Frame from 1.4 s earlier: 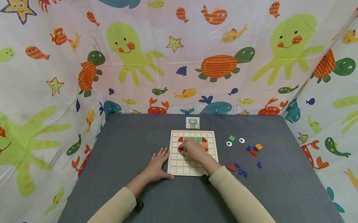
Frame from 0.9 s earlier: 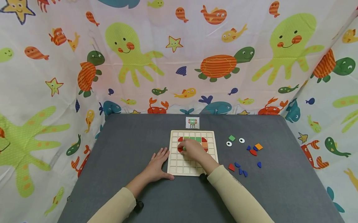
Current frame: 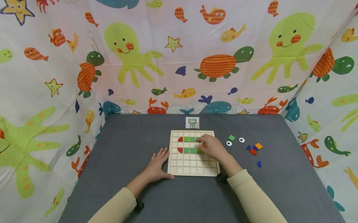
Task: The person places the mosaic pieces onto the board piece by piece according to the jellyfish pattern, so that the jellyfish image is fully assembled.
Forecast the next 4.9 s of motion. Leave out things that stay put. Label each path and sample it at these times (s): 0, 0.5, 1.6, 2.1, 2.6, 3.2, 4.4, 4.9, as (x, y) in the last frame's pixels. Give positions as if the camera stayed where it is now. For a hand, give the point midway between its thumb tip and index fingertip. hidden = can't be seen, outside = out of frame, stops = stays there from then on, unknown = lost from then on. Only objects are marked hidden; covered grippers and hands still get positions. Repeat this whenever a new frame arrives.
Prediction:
orange square piece: (258, 146) (258, 146) (258, 146) (259, 145) (252, 141) (227, 137) (185, 142) (181, 144)
right hand: (197, 144) (219, 141) (260, 145) (257, 146) (251, 141) (227, 137) (185, 141) (182, 144)

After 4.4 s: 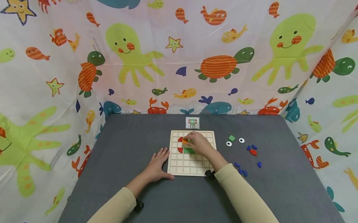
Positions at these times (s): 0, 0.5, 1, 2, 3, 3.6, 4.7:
round white eye piece: (242, 141) (242, 141) (242, 141) (242, 141) (242, 141) (241, 141) (220, 136)
right hand: (186, 141) (182, 144) (181, 144) (206, 136) (239, 138) (241, 141) (220, 136)

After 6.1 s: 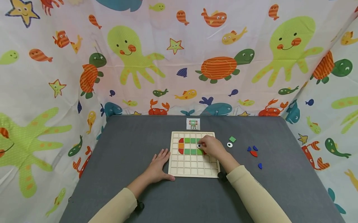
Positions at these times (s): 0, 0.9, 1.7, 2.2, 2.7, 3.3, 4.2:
round white eye piece: (230, 145) hidden (230, 145) (230, 145) (226, 142) (211, 141) (192, 146)
right hand: (199, 145) (209, 141) (230, 145) (229, 145) (226, 142) (211, 141) (192, 145)

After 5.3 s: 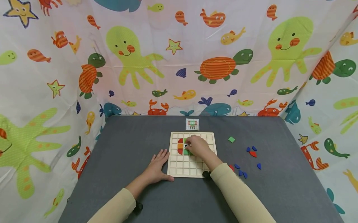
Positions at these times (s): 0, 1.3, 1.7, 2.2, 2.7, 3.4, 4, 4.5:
green square piece: (232, 139) (232, 139) (232, 139) (231, 139) (229, 140) (216, 140) (202, 149) (196, 155)
right hand: (186, 146) (218, 140) (229, 138) (232, 140) (230, 139) (216, 140) (204, 149) (196, 155)

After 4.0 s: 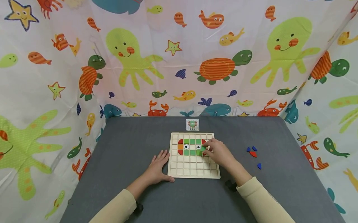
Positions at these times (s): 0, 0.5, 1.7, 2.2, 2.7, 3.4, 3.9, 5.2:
green square piece: (202, 149) (196, 155) (193, 159) stops
red quarter-circle piece: (232, 169) (232, 169) (232, 169) (232, 169) (232, 169) (231, 167) (230, 165) (201, 155)
right hand: (204, 149) (196, 156) (197, 156) (216, 151) (229, 156) (230, 166) (230, 165) (201, 157)

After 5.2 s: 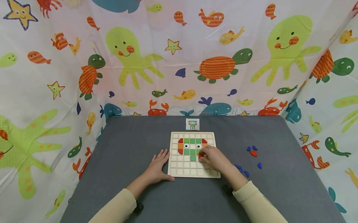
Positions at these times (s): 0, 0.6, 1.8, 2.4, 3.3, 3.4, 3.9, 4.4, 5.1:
red quarter-circle piece: (253, 153) (253, 153) (253, 153) (253, 153) (253, 155) (252, 155) (246, 151) (223, 148) (197, 151)
right hand: (201, 157) (198, 158) (228, 151) (252, 153) (251, 155) (251, 155) (246, 151) (223, 148) (198, 151)

